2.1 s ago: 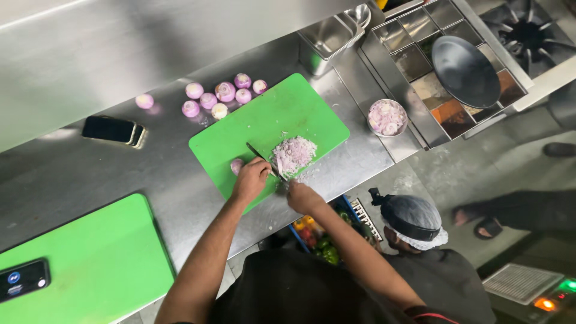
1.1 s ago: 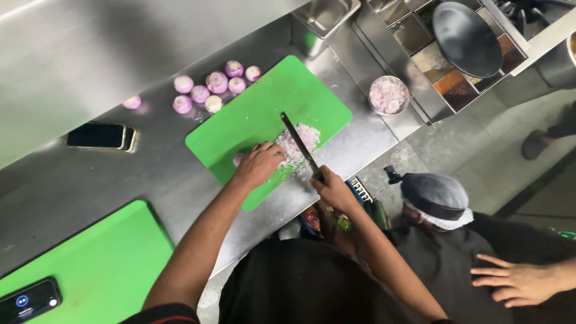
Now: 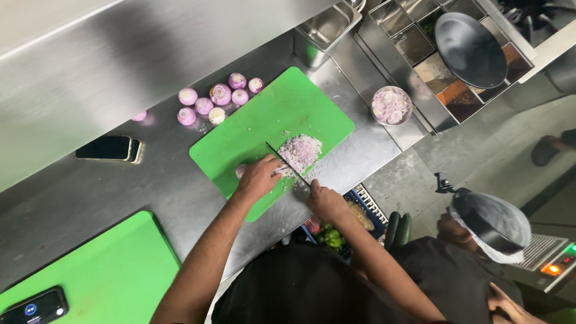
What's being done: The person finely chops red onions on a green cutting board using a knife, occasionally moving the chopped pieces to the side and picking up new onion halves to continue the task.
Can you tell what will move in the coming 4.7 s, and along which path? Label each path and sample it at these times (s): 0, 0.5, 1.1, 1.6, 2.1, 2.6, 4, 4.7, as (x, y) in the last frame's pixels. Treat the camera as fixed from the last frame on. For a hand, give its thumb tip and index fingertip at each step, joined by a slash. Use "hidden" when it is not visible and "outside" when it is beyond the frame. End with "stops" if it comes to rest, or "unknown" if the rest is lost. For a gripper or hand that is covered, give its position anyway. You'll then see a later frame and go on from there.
black kitchen knife: (290, 166) (292, 169) (289, 172) (285, 160) (288, 167) (280, 162) (283, 166) (278, 167)
right hand: (311, 195)/(317, 188) (315, 194)/(318, 187) (312, 197)/(315, 190) (308, 187)/(312, 180) (312, 193)/(317, 187) (303, 192)/(307, 180) (300, 196)/(306, 187) (295, 198)/(302, 191)

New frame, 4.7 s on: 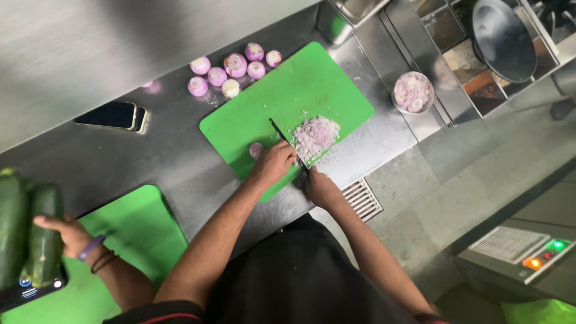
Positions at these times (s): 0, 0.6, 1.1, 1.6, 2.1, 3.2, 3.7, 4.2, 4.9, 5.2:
black kitchen knife: (292, 149) (289, 149) (288, 158) (278, 153) (286, 160) (277, 144) (281, 171) (303, 140) (302, 146) (299, 150)
red onion half: (256, 150) (256, 150) (256, 150) (256, 150) (256, 150) hidden (231, 163) (268, 155) (293, 152) (297, 154)
sliced red onion piece: (294, 158) (287, 155) (285, 160) (283, 159) (283, 165) hidden hidden hidden hidden hidden
left hand: (295, 155)/(294, 155) (287, 163)/(284, 152) (283, 160)/(283, 159) (284, 162)/(280, 158) (282, 169)/(278, 166) (274, 160)/(271, 151) (242, 158)/(231, 157) (275, 154)/(260, 146) (297, 162)/(292, 145) (300, 163)/(296, 153)
right hand: (307, 183)/(313, 175) (313, 176)/(317, 167) (316, 184)/(318, 174) (307, 176)/(309, 166) (314, 184)/(318, 176) (303, 170)/(305, 164) (314, 192)/(311, 182) (325, 165)/(331, 159) (324, 171)/(329, 164) (321, 177)/(327, 170)

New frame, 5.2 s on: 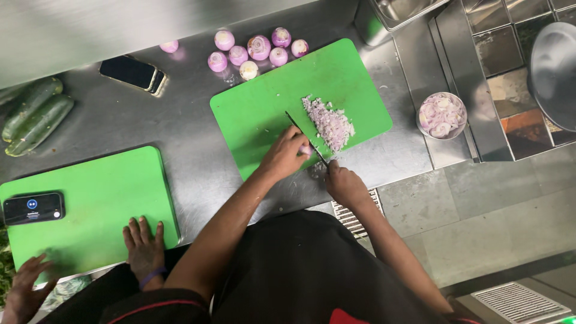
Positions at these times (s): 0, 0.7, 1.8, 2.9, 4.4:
left hand: (307, 158)/(305, 147) (304, 154)/(306, 147) (306, 151)/(305, 146) (305, 147)/(303, 144) (302, 145)/(301, 144)
right hand: (327, 176)/(335, 170) (335, 183)/(344, 178) (327, 177)/(335, 173) (324, 171)/(331, 166) (329, 174)/(338, 172)

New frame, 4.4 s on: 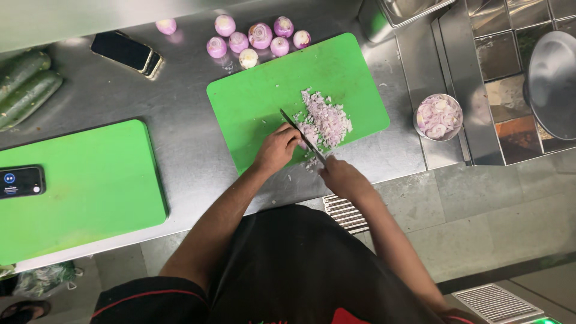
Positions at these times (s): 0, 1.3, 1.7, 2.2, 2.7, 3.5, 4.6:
black kitchen knife: (305, 140) (310, 142) (308, 143) (307, 138) (305, 134) (349, 127) (314, 143)
left hand: (298, 140)/(297, 138) (300, 145)/(302, 142) (302, 144)/(301, 142) (300, 142)/(299, 141) (302, 142)/(302, 141) (324, 147)/(301, 130) (308, 152)/(305, 146)
right hand: (323, 170)/(332, 169) (329, 176)/(337, 169) (321, 174)/(328, 170) (323, 172)/(331, 168) (316, 169)/(324, 168) (345, 166)/(354, 167) (331, 176)/(339, 169)

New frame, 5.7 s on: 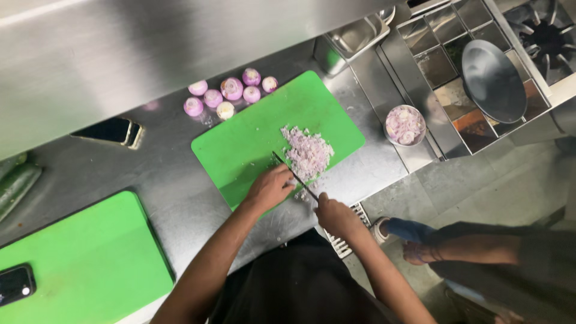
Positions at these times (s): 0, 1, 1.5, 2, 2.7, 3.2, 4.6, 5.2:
black kitchen knife: (299, 179) (291, 178) (284, 170) (271, 197) (290, 173) (295, 165) (287, 168) (281, 165)
whole peeled red onion: (193, 106) (193, 106) (193, 106) (198, 100) (245, 146) (283, 173) (277, 174) (277, 174)
left hand: (293, 185)/(292, 179) (289, 184)/(287, 182) (287, 182)/(287, 180) (213, 104)/(197, 93) (253, 155)/(240, 138) (287, 183)/(279, 165) (278, 179)/(280, 167) (278, 180)/(278, 169)
right hand: (315, 208)/(322, 202) (305, 208)/(314, 203) (303, 198)/(311, 194) (298, 215)/(300, 209) (311, 202)/(316, 199) (313, 194)/(321, 186) (310, 195)/(316, 188) (304, 195)/(310, 185)

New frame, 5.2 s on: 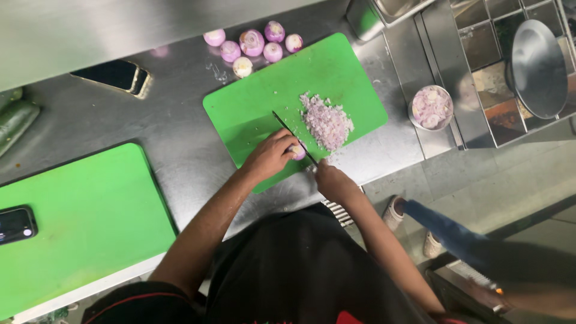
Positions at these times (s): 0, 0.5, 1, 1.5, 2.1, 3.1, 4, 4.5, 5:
black kitchen knife: (298, 141) (297, 144) (301, 138) (310, 139) (313, 152) (298, 143) (305, 128) (307, 141) (308, 144)
left hand: (295, 157)/(296, 146) (293, 153)/(294, 145) (293, 152)/(292, 146) (300, 164)/(298, 138) (297, 163)/(294, 146) (300, 158)/(294, 145) (293, 152)/(288, 135) (295, 153)/(297, 136) (296, 154)/(292, 140)
right hand: (319, 175)/(325, 166) (316, 174)/(323, 169) (322, 172)/(329, 165) (325, 173)/(334, 167) (331, 184)/(338, 177) (318, 177)/(325, 166) (322, 169)/(329, 158) (315, 171)/(320, 160) (328, 181)/(338, 175)

